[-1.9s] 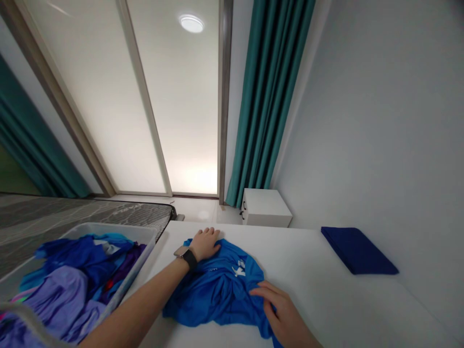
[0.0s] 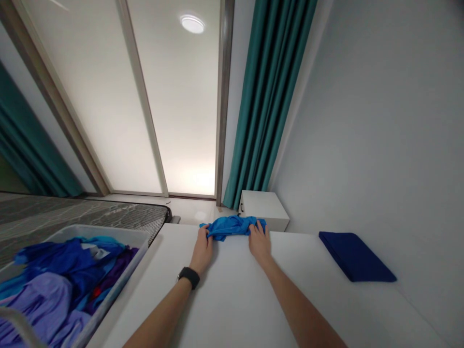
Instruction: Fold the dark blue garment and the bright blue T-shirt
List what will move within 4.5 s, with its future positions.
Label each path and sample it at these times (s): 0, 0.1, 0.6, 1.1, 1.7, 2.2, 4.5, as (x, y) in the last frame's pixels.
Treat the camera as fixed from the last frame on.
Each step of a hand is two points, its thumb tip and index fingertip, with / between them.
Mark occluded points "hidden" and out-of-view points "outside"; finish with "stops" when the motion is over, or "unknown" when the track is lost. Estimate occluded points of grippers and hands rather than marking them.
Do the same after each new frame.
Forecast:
bright blue T-shirt: (233, 227) (233, 228) (236, 232) (237, 240) (229, 243) (234, 232) (233, 300)
left hand: (210, 234)/(212, 233) (213, 238)/(215, 238) (221, 239)/(224, 237) (210, 240)/(213, 240) (194, 247)/(198, 258) (205, 239)/(208, 240) (187, 305)/(182, 280)
right hand: (253, 235)/(248, 230) (254, 229)/(248, 225) (255, 240)/(251, 238) (255, 254)/(252, 242) (262, 238)/(257, 238) (267, 231)/(263, 229) (276, 312)/(273, 286)

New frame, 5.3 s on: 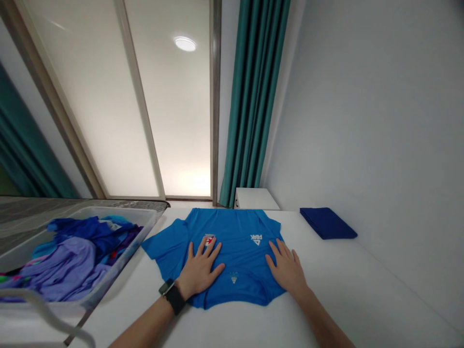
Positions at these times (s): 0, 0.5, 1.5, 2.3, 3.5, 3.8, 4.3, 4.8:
bright blue T-shirt: (233, 252) (233, 254) (229, 260) (226, 260) (227, 256) (224, 258) (222, 258) (226, 256)
left hand: (223, 265)/(223, 245) (215, 252)/(215, 235) (212, 254)/(215, 239) (197, 211)/(195, 212) (186, 222)/(189, 222) (181, 226)/(183, 226) (184, 226)/(184, 220) (205, 219)/(205, 212)
right hand: (268, 256)/(270, 242) (260, 263)/(257, 247) (214, 234)/(213, 224) (214, 233)/(213, 224) (223, 231)/(227, 220) (226, 236)/(228, 226) (226, 244)/(226, 234) (233, 239)/(232, 227)

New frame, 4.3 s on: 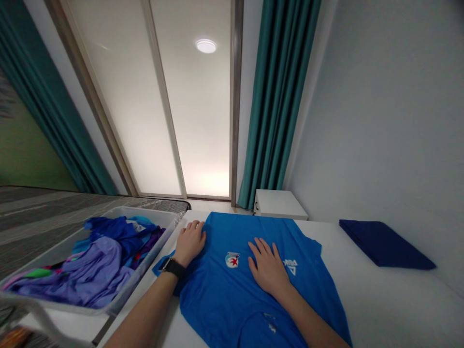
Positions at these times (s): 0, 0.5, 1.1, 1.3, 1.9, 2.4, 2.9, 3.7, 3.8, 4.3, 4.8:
left hand: (204, 232)/(205, 225) (225, 225)/(225, 217) (209, 216)/(208, 210) (210, 219)/(211, 213) (215, 221)/(214, 213) (213, 220)/(210, 214) (210, 218)/(212, 213) (209, 215)/(211, 212) (208, 215)/(211, 212) (204, 216)/(207, 212) (204, 215)/(207, 211)
right hand: (250, 258)/(249, 244) (258, 252)/(256, 237) (261, 251)/(258, 240) (261, 251)/(258, 240) (231, 234)/(229, 229) (225, 230)/(227, 220) (226, 230)/(227, 221) (231, 227)/(233, 219) (232, 227)/(233, 219) (235, 224)/(238, 217) (271, 223)/(275, 217)

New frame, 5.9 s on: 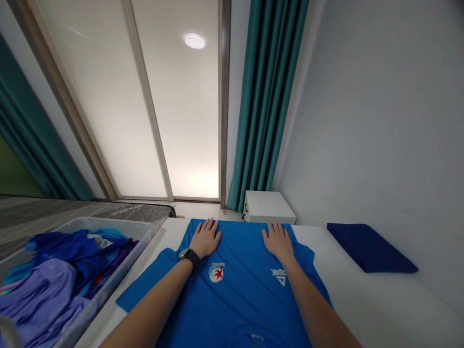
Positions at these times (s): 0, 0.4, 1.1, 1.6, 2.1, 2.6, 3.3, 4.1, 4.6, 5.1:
bright blue T-shirt: (241, 282) (234, 281) stops
left hand: (221, 232)/(218, 222) (214, 232)/(213, 221) (250, 231)/(251, 220) (260, 234)/(258, 223) stops
right hand: (263, 230)/(270, 222) (262, 236)/(266, 226) (269, 239)/(271, 228) (280, 237)/(283, 228) (290, 241)/(288, 232) (283, 229)/(280, 223) (286, 228)/(279, 222) (291, 232)/(287, 224) (293, 244)/(287, 239) (304, 247)/(295, 241)

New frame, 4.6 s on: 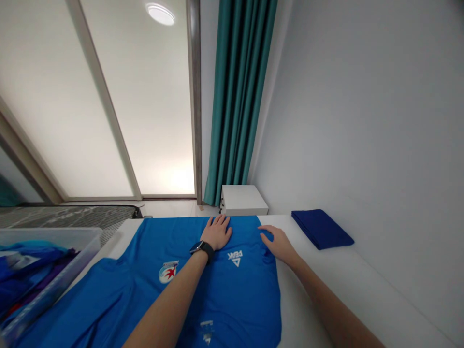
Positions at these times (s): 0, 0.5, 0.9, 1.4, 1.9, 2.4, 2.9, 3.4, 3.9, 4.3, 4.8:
left hand: (231, 228)/(230, 218) (231, 228)/(231, 218) (231, 227)/(231, 218) (231, 228)/(231, 218) (232, 228)/(231, 218) (235, 235)/(235, 236) (252, 283)/(255, 260) (255, 296)/(259, 270) (224, 239)/(223, 225) (205, 228)/(205, 218) (160, 227)/(157, 219)
right hand: (262, 234)/(257, 231) (271, 236)/(264, 231) (280, 245)/(276, 240) (282, 242)/(279, 238) (252, 255)/(255, 238) (254, 255)/(257, 237) (254, 257)/(258, 238) (258, 264)/(262, 243) unknown

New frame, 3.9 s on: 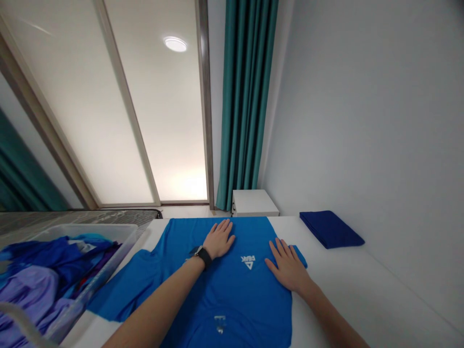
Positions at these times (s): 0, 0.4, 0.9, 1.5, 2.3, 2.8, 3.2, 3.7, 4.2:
bright blue T-shirt: (214, 276) (217, 275) (216, 274) (216, 277) (213, 266) stops
left hand: (235, 236)/(234, 224) (218, 227)/(217, 219) (181, 226)/(177, 219) (241, 241)/(240, 228) (273, 266)/(277, 258) (288, 294)/(285, 291) (280, 274)/(276, 278) (290, 288)/(287, 282) (286, 328)/(283, 332)

